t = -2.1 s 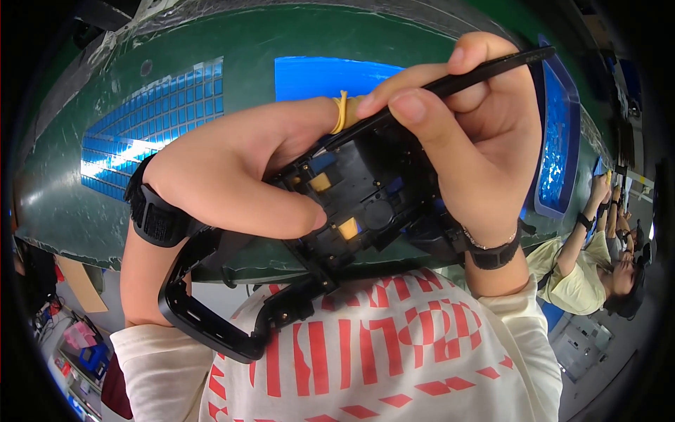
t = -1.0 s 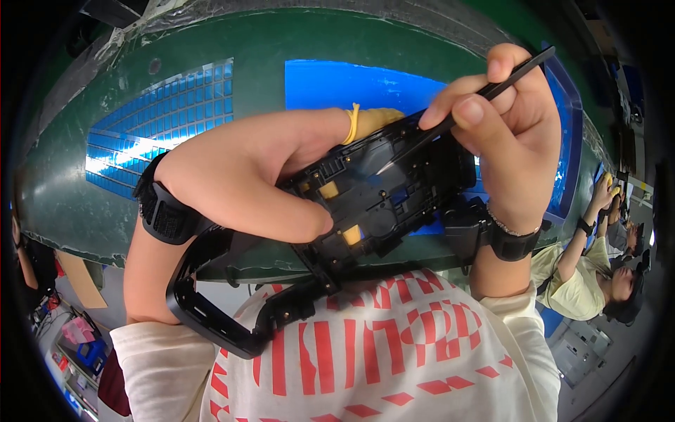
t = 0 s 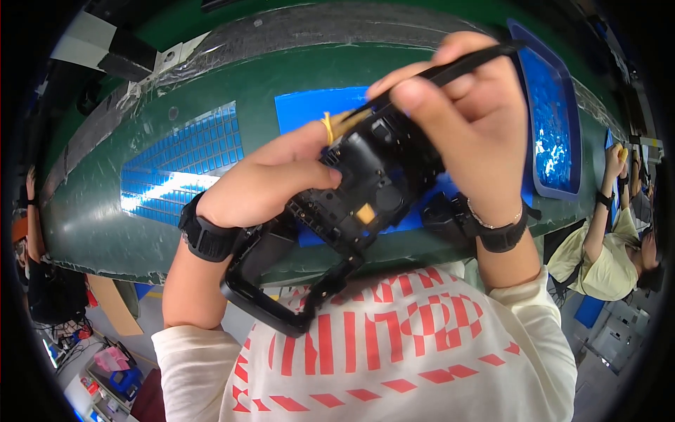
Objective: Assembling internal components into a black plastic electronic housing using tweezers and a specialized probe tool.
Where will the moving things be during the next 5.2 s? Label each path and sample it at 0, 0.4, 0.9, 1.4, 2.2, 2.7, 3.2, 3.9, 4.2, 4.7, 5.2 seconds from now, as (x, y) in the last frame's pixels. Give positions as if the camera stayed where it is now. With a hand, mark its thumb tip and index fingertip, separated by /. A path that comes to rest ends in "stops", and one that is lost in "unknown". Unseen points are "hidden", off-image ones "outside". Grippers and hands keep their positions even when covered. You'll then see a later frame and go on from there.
black plastic housing: (348, 200) (313, 79) (329, 89) (380, 152) (377, 155) (375, 156) (351, 166) (338, 207) (339, 208) (346, 181) (360, 116)
black tweezers: (427, 81) (414, 85) (408, 91) (429, 89) (415, 93) (411, 91) (436, 69) (398, 102) (398, 109) (510, 89) (583, 172)
small blue film sticker: (327, 130) (292, 113) (311, 125) (359, 151) (349, 154) (346, 151) (320, 132) (323, 178) (325, 182) hidden hidden
left hand: (333, 177)/(359, 121) (337, 141)/(266, 51) (356, 162)/(284, 53) (363, 205)/(349, 81) unknown
right hand: (409, 89)/(434, 58) (427, 72)/(448, 64) (420, 75)/(438, 67) (442, 95)/(461, 73) (427, 94)/(447, 72) (413, 88)/(434, 67) (404, 90)/(428, 64) (362, 104)/(387, 73) (375, 107)/(399, 77) (528, 74)/(530, 56) (581, 171)/(587, 167)

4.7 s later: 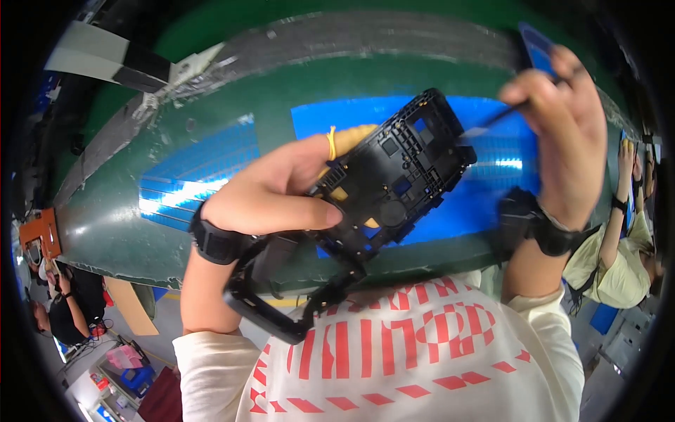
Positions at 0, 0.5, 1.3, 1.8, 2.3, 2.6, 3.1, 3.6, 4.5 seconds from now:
black plastic housing: (359, 206) (370, 141) hidden hidden hidden hidden hidden hidden hidden
black plastic housing: hidden (79, 91) (79, 91) (75, 139) (77, 168) (78, 180) (359, 187) (515, 166) (356, 191)
black tweezers: (522, 103) (597, 178) (575, 183) (595, 216) (597, 215) (602, 205) (632, 186) (604, 147) (527, 159)
left hand: (335, 229)/(381, 140) (359, 175)/(364, 65) (50, 126)/(60, 109) (135, 95)/(116, 84) (109, 93)/(108, 100) (70, 251)/(88, 225) (152, 287)/(232, 221) (361, 242)/(443, 202) (324, 151)/(361, 129)
right hand: (540, 88)/(542, 66) (594, 177)/(601, 173) (574, 188)/(584, 176) (587, 216)/(600, 215) (587, 213)/(602, 214) (594, 201)/(606, 200) (651, 209)/(646, 158) (620, 172)/(605, 144) (518, 154)/(532, 147)

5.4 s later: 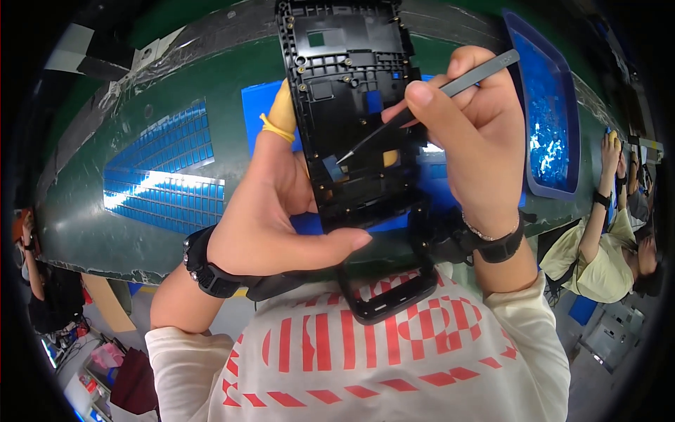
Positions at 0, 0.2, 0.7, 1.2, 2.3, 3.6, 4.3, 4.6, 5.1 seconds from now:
black plastic housing: (361, 158) (357, 159) (359, 160) (356, 163) (334, 138) (314, 140) (317, 128) (315, 203) (356, 253)
black tweezers: (427, 102) (424, 106) (419, 106) (416, 109) (502, 93) (528, 142) (511, 133) (487, 130) (454, 143)
small blue film sticker: (333, 168) (327, 173) (324, 170) (320, 174) hidden hidden hidden hidden (348, 212)
left hand: (370, 242)/(329, 82) (367, 246)/(322, 79) (373, 248)/(321, 80) (367, 255)/(327, 82) (288, 112)/(313, 83) (236, 135)/(300, 58) (268, 140)/(282, 54) (275, 190)/(337, 110) (314, 284)/(371, 194)
right hand: (422, 86)/(445, 63) (417, 95)/(442, 68) (414, 95)/(444, 62) (411, 101)/(441, 64) (539, 84)/(530, 63) (560, 140)/(552, 102) (537, 125)/(533, 86) (512, 127)/(516, 91) unknown

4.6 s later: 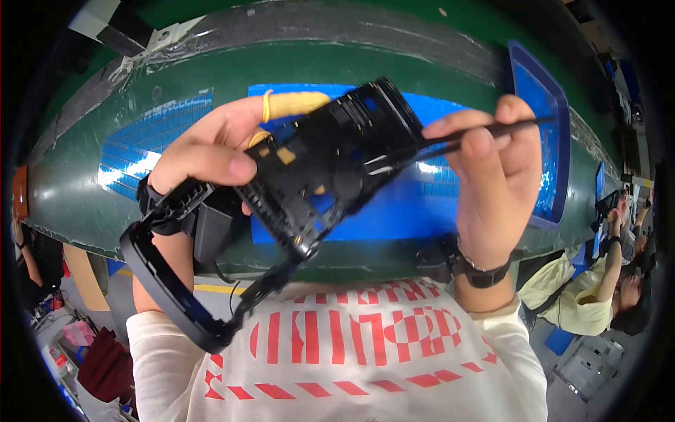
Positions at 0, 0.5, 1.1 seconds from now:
black plastic housing: (290, 195) (324, 248) (309, 255)
black tweezers: (459, 140) (425, 150) (384, 164)
small blue film sticker: hidden (320, 208) (307, 219)
left hand: (253, 173)/(324, 114) (278, 270)/(347, 196) (281, 269)/(345, 204)

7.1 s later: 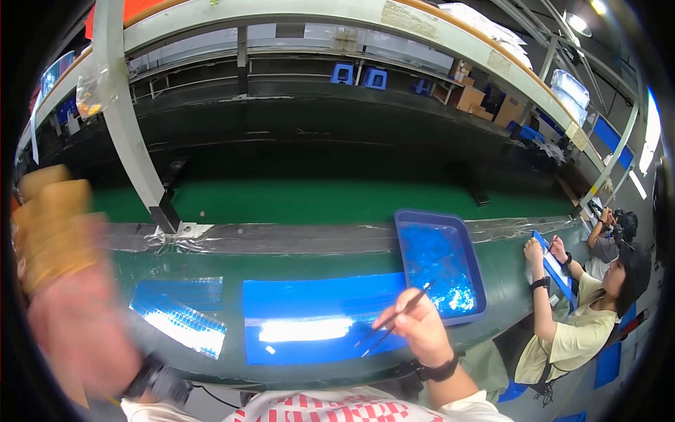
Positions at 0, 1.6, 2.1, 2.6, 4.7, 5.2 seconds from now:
black tweezers: (395, 318) (355, 280) (357, 278) (357, 279) hidden hidden
left hand: (88, 249)/(115, 208) (244, 275)/(261, 273) unknown
right hand: (396, 315)/(400, 306) (356, 276)/(356, 276) (360, 274)/(361, 271) (360, 273)/(359, 272) unknown

